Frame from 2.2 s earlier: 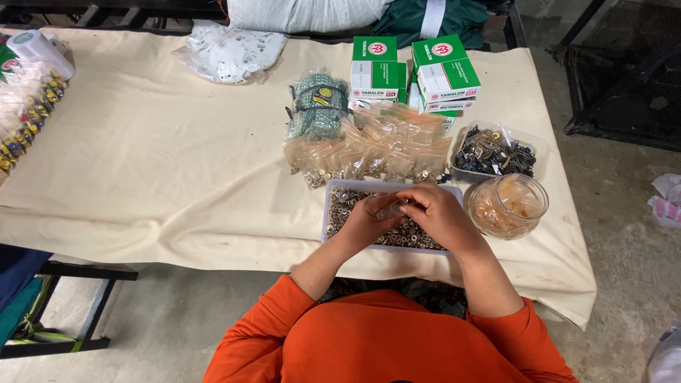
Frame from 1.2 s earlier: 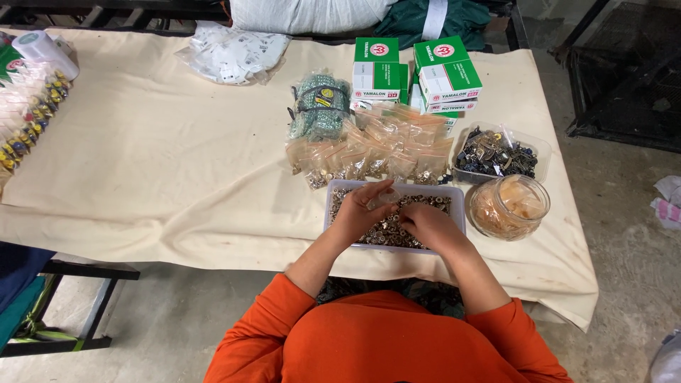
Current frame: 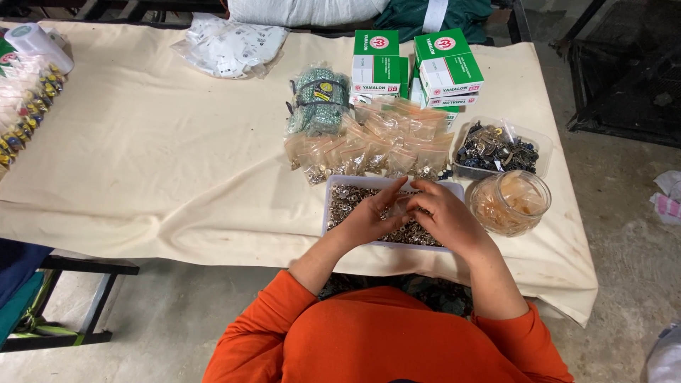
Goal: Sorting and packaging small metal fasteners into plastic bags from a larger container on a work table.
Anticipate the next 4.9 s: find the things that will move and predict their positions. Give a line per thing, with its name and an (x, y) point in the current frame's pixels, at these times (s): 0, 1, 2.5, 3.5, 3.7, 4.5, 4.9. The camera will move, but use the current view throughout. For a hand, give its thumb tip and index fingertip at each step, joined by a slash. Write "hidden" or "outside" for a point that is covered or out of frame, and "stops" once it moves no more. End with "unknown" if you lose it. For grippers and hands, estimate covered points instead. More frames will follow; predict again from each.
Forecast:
small clear zip bag: (400, 205) (299, 163) stops
small clear zip bag: hidden hidden (427, 188) (413, 192) (411, 195) (403, 225) (413, 233)
left hand: (409, 219)/(407, 177) (291, 176)/(300, 167) (418, 169)/(430, 176) (413, 183)/(419, 183) (417, 186)/(416, 189) (407, 212)/(415, 208) (413, 230)/(424, 220)
right hand: (412, 214)/(408, 211) (528, 196)/(534, 185) (431, 210)/(439, 182) (448, 184)/(448, 183) (428, 195)/(427, 186) (411, 221)/(408, 213) (417, 237)/(407, 236)

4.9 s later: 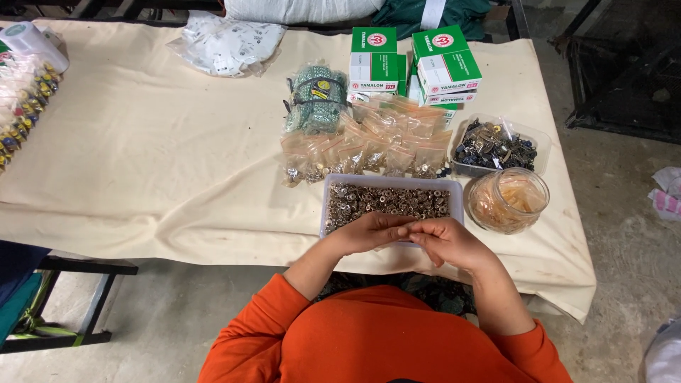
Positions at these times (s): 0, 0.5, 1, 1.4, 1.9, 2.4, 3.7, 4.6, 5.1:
small clear zip bag: (410, 233) (400, 249) (371, 215) (362, 192) (365, 185) (390, 188) (378, 187) (391, 189) (392, 193)
left hand: (409, 230)/(421, 220) (399, 262)/(415, 243) (371, 226)/(382, 209) (367, 203)/(369, 175) (379, 199)/(375, 172) (402, 201)/(400, 172) (392, 196)/(389, 169) (401, 200)/(400, 173) (405, 202)/(405, 176)
right hand: (413, 237)/(403, 236) (392, 260)/(417, 269) (409, 200)/(397, 197) (383, 238)/(371, 221) (398, 201)/(397, 193) (408, 180)/(407, 168) (402, 225)/(393, 210) (411, 185)/(408, 180) (407, 187)/(404, 182)

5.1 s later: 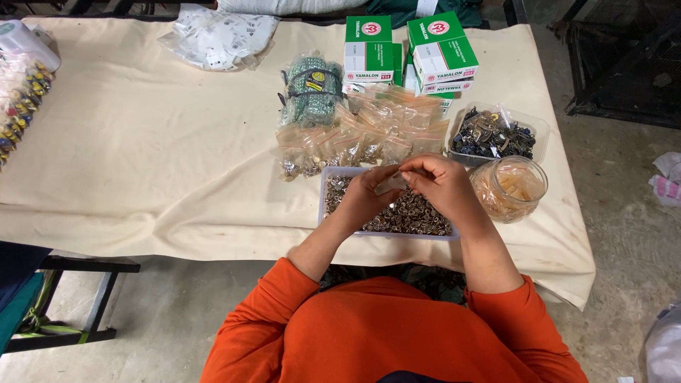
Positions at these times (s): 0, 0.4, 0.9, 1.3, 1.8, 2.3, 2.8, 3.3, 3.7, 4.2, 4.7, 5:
right hand: (406, 177)/(402, 172) (408, 176)/(404, 171) (406, 211)/(402, 198) (416, 188)/(411, 182) (411, 179)/(406, 173) (413, 178)/(408, 173) (405, 212)/(401, 202) (428, 182)/(425, 171) (414, 175)/(410, 165) (415, 175)/(409, 164) (416, 176)/(410, 170) (411, 220)/(405, 195)

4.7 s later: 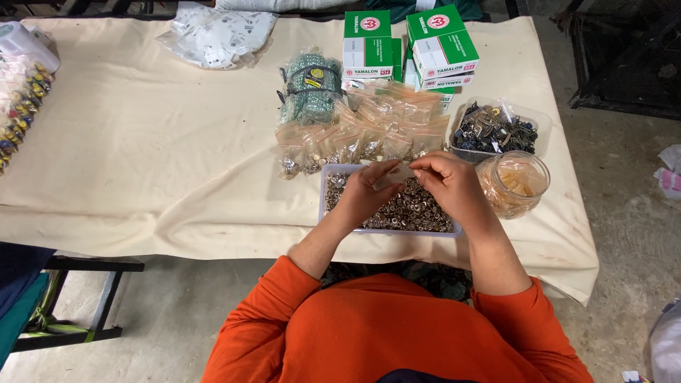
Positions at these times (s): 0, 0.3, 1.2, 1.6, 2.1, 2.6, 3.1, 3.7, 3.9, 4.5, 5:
small clear zip bag: (394, 177) (385, 173) (396, 179) (398, 179) (379, 172) (376, 172) (395, 177) (399, 181) (398, 182) (388, 176) (391, 177)
left hand: (404, 188)/(403, 162) (396, 183)/(395, 155) (407, 190)/(405, 163) (409, 189)/(409, 162) (390, 179)/(389, 152) (388, 180)/(386, 151) (402, 190)/(399, 162) (410, 192)/(410, 165) (409, 193)/(408, 166) (400, 187)/(397, 159) (401, 189)/(398, 161)
right hand: (416, 173)/(410, 168) (412, 218)/(406, 192) (415, 173)/(415, 164) (415, 174)/(413, 162) (407, 197)/(399, 181) (409, 199)/(404, 192) (430, 174)/(425, 167) (416, 173)/(408, 169) (414, 175)/(407, 172) (411, 222)/(408, 202) (421, 191)/(415, 183)

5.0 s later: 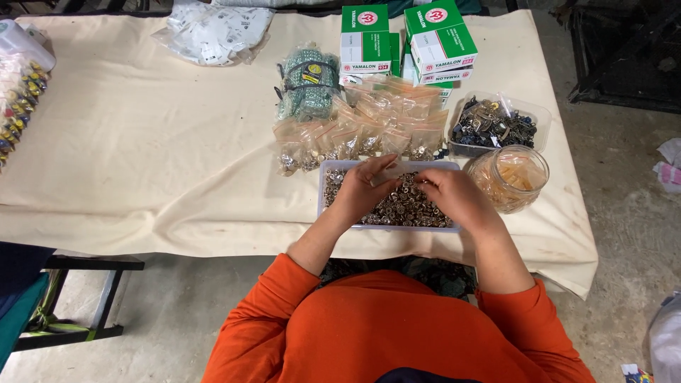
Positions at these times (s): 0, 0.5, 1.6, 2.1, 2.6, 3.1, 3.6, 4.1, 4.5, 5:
small clear zip bag: (389, 171) (394, 175) (408, 181) (402, 185) (392, 180) (305, 144) (296, 143) (294, 141) (298, 148) (298, 148)
small clear zip bag: hidden hidden hidden hidden hidden hidden hidden hidden (523, 168) (482, 170)
left hand: (400, 183)/(396, 155) (403, 186)/(402, 160) (412, 208)/(408, 159) (405, 197)/(410, 187) (397, 183)/(405, 189) (309, 155)/(315, 150) (294, 163)/(283, 141) (292, 160)/(263, 137) (336, 157)/(305, 116) (423, 189)/(422, 154)
right hand: (420, 185)/(414, 177) (412, 166)/(405, 161) (413, 178)/(414, 176) (413, 178)/(415, 175) (395, 206)/(402, 209) (415, 210)/(412, 197) (478, 203)/(471, 194) (529, 173)/(518, 160) (534, 162)/(533, 159) (486, 169)/(481, 170)

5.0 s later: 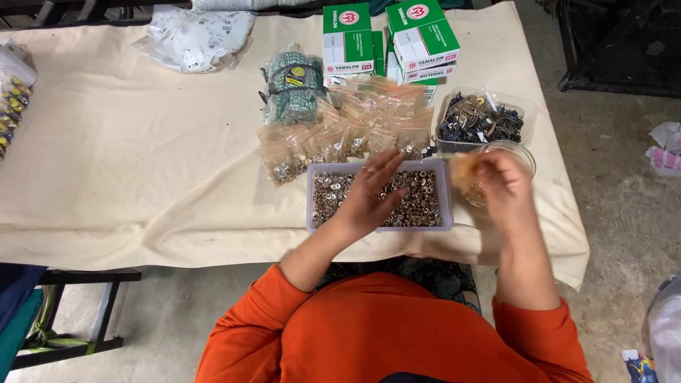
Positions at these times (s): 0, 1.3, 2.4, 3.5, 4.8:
small clear zip bag: (465, 170) (396, 179) (389, 190) (375, 275) (345, 249)
left hand: (406, 192)/(404, 157) (380, 167)/(378, 165) (395, 189)/(401, 175) (390, 279)/(413, 246) (349, 247)/(359, 236)
right hand: (469, 169)/(464, 170) (423, 176)/(415, 178) (396, 189)/(389, 182) (379, 288)/(364, 278) (355, 224)/(335, 207)

